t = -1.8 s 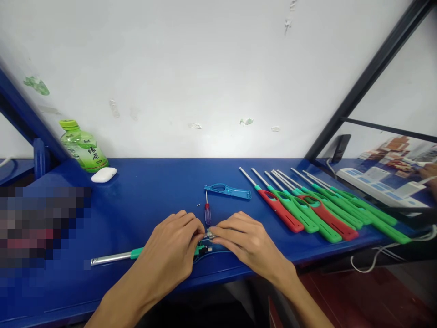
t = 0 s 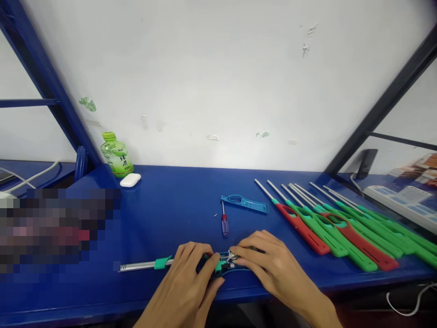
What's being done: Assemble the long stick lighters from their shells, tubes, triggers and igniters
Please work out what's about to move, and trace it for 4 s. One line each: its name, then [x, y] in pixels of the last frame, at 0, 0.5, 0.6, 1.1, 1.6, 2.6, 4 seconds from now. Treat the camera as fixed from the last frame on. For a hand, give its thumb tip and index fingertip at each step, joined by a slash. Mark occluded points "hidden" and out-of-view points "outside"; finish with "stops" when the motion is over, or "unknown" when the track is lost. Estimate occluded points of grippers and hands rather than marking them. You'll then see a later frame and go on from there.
left hand: [213, 272]/[222, 259] [212, 273]/[223, 257] [212, 273]/[224, 256] [211, 272]/[228, 253] [214, 275]/[228, 252] [214, 274]/[229, 258] [212, 274]/[228, 257]
right hand: [239, 258]/[228, 254] [240, 257]/[228, 254] [242, 255]/[229, 255] [241, 256]/[231, 255] [240, 256]/[228, 253] [242, 256]/[227, 252] [246, 244]/[238, 245]

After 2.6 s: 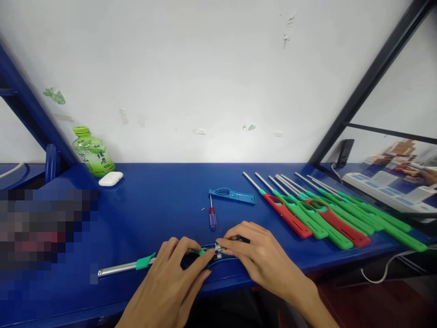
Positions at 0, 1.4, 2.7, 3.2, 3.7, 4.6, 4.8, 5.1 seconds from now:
blue stick lighter with metal tube: [201, 254] [202, 255] [192, 259] [192, 260] [190, 260] [188, 261] [186, 267] [189, 270]
blue lighter shell half: [234, 196] [234, 196] [217, 252] [216, 255] [215, 255] [213, 259] [213, 262] [217, 265]
left hand: [201, 269]/[216, 251] [199, 268]/[215, 250] [170, 261]/[178, 236] [173, 258]/[180, 252] [170, 257]/[177, 251] [147, 263]/[153, 246] [159, 264]/[164, 259] [155, 275]/[175, 268]
right hand: [229, 248]/[214, 246] [232, 235]/[224, 237] [221, 263]/[213, 237] [216, 266]/[206, 244] [213, 266]/[203, 243] [214, 268]/[205, 246] [213, 272]/[208, 251] [219, 279]/[209, 255]

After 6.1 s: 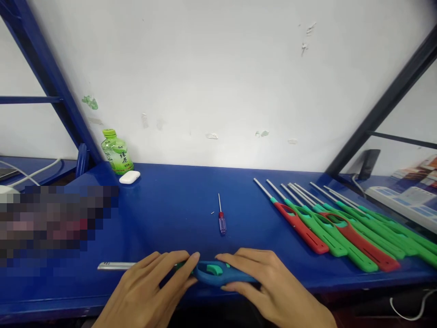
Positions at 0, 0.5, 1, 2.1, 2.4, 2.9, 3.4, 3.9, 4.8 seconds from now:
blue stick lighter with metal tube: [203, 271] [185, 259] [162, 237] [164, 240] [166, 238] [170, 240] stops
blue lighter shell half: [232, 274] [211, 256] [188, 232] [188, 236] [189, 233] stops
tiny silver screw: [212, 212] [212, 212] [212, 212] [210, 215] [212, 216] [208, 225] [205, 226] [206, 224] hidden
left hand: [177, 273]/[197, 257] [172, 254]/[179, 249] [154, 248]/[158, 235] [156, 249]/[166, 230] [169, 248]/[181, 226] [190, 236]/[209, 229] [191, 238]/[208, 230] stops
right hand: [221, 287]/[212, 262] [224, 266]/[212, 242] [223, 215]/[216, 214] [211, 212]/[205, 214] [214, 214]/[210, 219] [209, 222]/[210, 226] [209, 226]/[207, 228] [212, 233]/[205, 228] [223, 217]/[216, 217]

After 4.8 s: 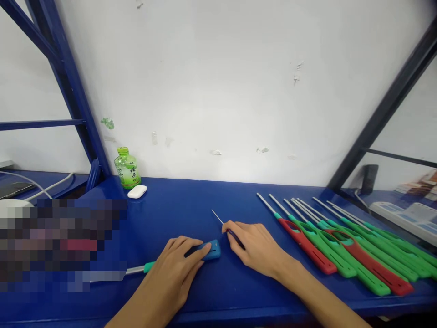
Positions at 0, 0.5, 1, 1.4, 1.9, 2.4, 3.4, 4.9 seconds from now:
blue lighter shell half: [198, 251] [200, 254] [200, 254] [200, 255] [200, 255] [201, 255] [200, 254] [204, 261]
small screwdriver with red and purple handle: [226, 228] [246, 220] [236, 223] [231, 228] [232, 227] [233, 227] [226, 228] [229, 227]
left hand: [197, 259]/[215, 246] [201, 260]/[215, 252] [202, 260]/[215, 253] [202, 259]/[215, 253] [202, 260]/[215, 253] [201, 260]/[215, 253] [201, 258]/[214, 252] [209, 265]/[210, 251]
right hand: [230, 234]/[222, 234] [244, 209]/[238, 225] [232, 217]/[229, 232] [230, 219]/[228, 234] [230, 220]/[228, 235] [231, 220]/[227, 235] [220, 222]/[210, 207] [224, 224]/[215, 213]

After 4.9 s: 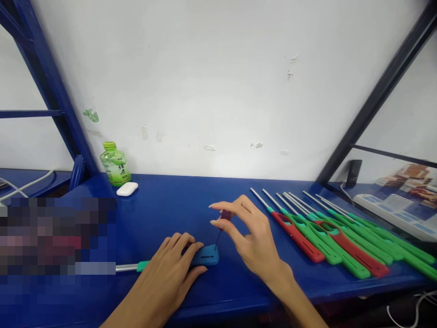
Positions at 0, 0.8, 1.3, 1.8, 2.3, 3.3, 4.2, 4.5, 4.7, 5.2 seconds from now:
blue stick lighter with metal tube: [172, 260] [172, 259] [172, 259] [172, 259] [172, 259] [172, 259] [179, 259] [185, 255] [191, 251] [198, 250]
blue lighter shell half: [198, 256] [198, 255] [197, 255] [197, 255] [198, 255] [199, 255] [204, 259] [209, 259] [213, 255] [220, 257]
small screwdriver with red and purple handle: [223, 221] [224, 226] [221, 228] [222, 224] [223, 228] [226, 222] [239, 229] stops
left hand: [204, 260]/[205, 246] [203, 258]/[205, 245] [202, 259]/[205, 247] [203, 259]/[204, 247] [203, 259]/[205, 247] [200, 260]/[208, 244] [205, 265]/[210, 244] [201, 258]/[212, 238] [187, 247]/[202, 227] [182, 246]/[200, 231]
right hand: [218, 218]/[209, 208] [220, 219]/[209, 208] [222, 219]/[203, 202] [218, 220]/[206, 210] [222, 219]/[206, 210] [218, 220]/[212, 214] [237, 241]/[237, 249] [216, 255]/[236, 278] [230, 254]/[244, 279] [233, 264]/[222, 257]

